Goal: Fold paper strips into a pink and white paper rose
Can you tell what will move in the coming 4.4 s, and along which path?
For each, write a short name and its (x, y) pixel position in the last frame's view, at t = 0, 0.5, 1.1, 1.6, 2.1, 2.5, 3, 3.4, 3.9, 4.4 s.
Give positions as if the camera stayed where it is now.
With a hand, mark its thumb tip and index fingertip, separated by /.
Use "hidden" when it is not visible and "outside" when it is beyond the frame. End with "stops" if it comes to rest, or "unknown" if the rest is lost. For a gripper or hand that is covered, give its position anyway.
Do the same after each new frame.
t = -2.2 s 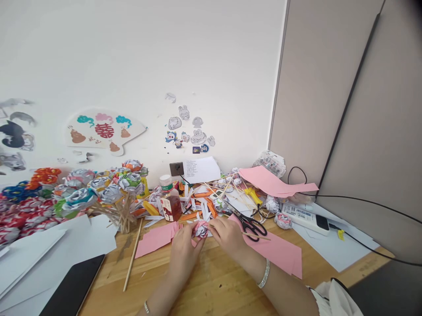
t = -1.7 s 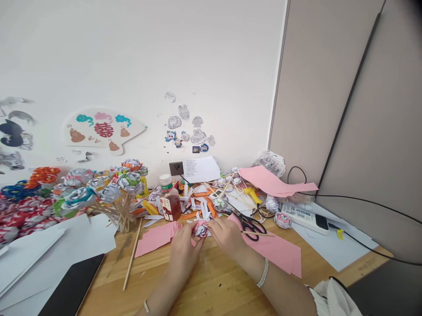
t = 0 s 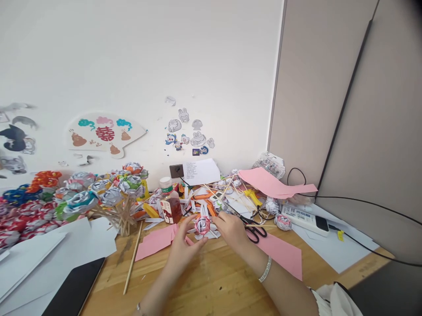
pink and white paper rose: (202, 226) (202, 235) (202, 241) (199, 233) (199, 234) stops
thin wooden stick: (243, 225) (243, 222) (243, 222) (241, 233) (240, 245) (240, 243) (242, 247) (244, 244) (244, 247) (242, 241)
left hand: (206, 235)/(197, 215) (202, 249)/(205, 224) (202, 247)/(205, 232) (199, 236)/(197, 228) (200, 235)/(196, 235) stops
right hand: (216, 219)/(213, 221) (213, 224)/(209, 224) (210, 226)/(205, 221) (211, 227)/(203, 217) (209, 229)/(201, 229) (207, 231)/(205, 234) (208, 228)/(205, 233) (206, 230)/(204, 235) (207, 228)/(206, 234) (208, 227)/(208, 230)

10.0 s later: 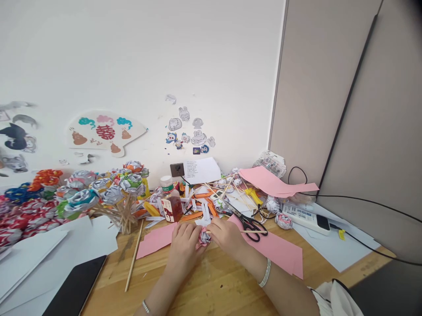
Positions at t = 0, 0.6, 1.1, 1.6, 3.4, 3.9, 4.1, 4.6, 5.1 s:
pink and white paper rose: (204, 237) (205, 238) (206, 238) (207, 238) (196, 230) (200, 234) (199, 233) (199, 230) (204, 230)
thin wooden stick: (240, 231) (240, 233) (242, 233) (244, 233) (239, 250) stops
left hand: (202, 237)/(203, 230) (202, 237)/(204, 231) (203, 238)/(206, 232) (205, 240)/(208, 229) (197, 233)/(195, 225) (203, 237)/(199, 228) (202, 237)/(199, 227) (201, 235)/(198, 224) (204, 236)/(198, 222)
right hand: (208, 228)/(210, 234) (207, 228)/(209, 232) (206, 230)/(207, 233) (207, 232)/(205, 229) (209, 210)/(194, 214) unknown

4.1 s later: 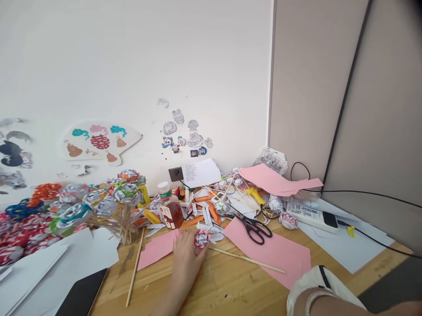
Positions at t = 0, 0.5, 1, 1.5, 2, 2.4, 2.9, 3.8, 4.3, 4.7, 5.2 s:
pink and white paper rose: (202, 239) (202, 236) (207, 235) (202, 241) (201, 241) (200, 245) (204, 263) (205, 266) (203, 259) stops
left hand: (206, 243)/(201, 232) (204, 241)/(200, 229) (207, 242)/(200, 227) (197, 234)/(197, 232) (197, 236)/(197, 233) (199, 235)/(197, 235) (207, 241)/(201, 249) (204, 248)/(202, 252) (203, 242)/(200, 252) stops

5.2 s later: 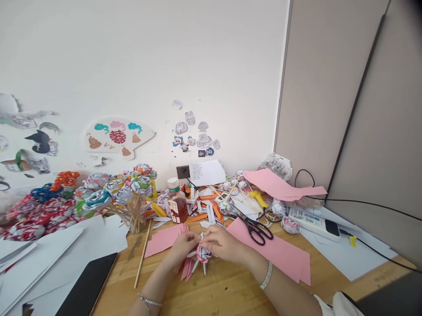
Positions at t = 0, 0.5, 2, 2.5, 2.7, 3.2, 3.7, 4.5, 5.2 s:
pink and white paper rose: (203, 253) (205, 249) (207, 239) (209, 240) (209, 239) (213, 255) (213, 259) (209, 252) (208, 254)
left hand: (206, 237)/(200, 244) (204, 232)/(200, 241) (205, 232)/(207, 230) (207, 234)/(204, 237) (206, 235)/(204, 237) (212, 242)/(205, 242) (213, 246)/(205, 245) (207, 237)/(202, 241) (206, 236)/(201, 240)
right hand: (201, 245)/(198, 250) (211, 221)/(205, 226) (210, 232)/(209, 229) (208, 234)/(210, 232) (208, 234)/(209, 232) (207, 244)/(211, 237) (209, 248)/(212, 242) (206, 239)/(206, 238) (206, 243)/(203, 247)

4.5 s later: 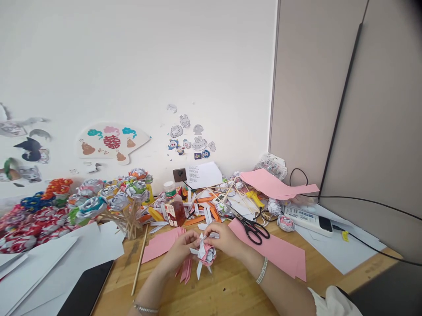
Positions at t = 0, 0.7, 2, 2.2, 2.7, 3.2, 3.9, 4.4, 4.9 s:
pink and white paper rose: (207, 255) (206, 256) (206, 245) (207, 245) (208, 243) (209, 238) (207, 240) (207, 259) (207, 263)
left hand: (204, 240)/(200, 244) (203, 238)/(199, 243) (203, 236)/(204, 232) (206, 237)/(208, 232) (204, 236)/(207, 232) (205, 236)/(208, 233) (205, 235)/(204, 239) (209, 244)/(204, 245) (208, 250)/(202, 252)
right hand: (204, 242)/(203, 240) (204, 245)/(201, 250) (206, 234)/(205, 230) (207, 235)/(205, 232) (208, 234)/(207, 233) (208, 230)/(207, 232) (205, 233)/(209, 236) (201, 246)/(207, 246) (204, 253)/(207, 250)

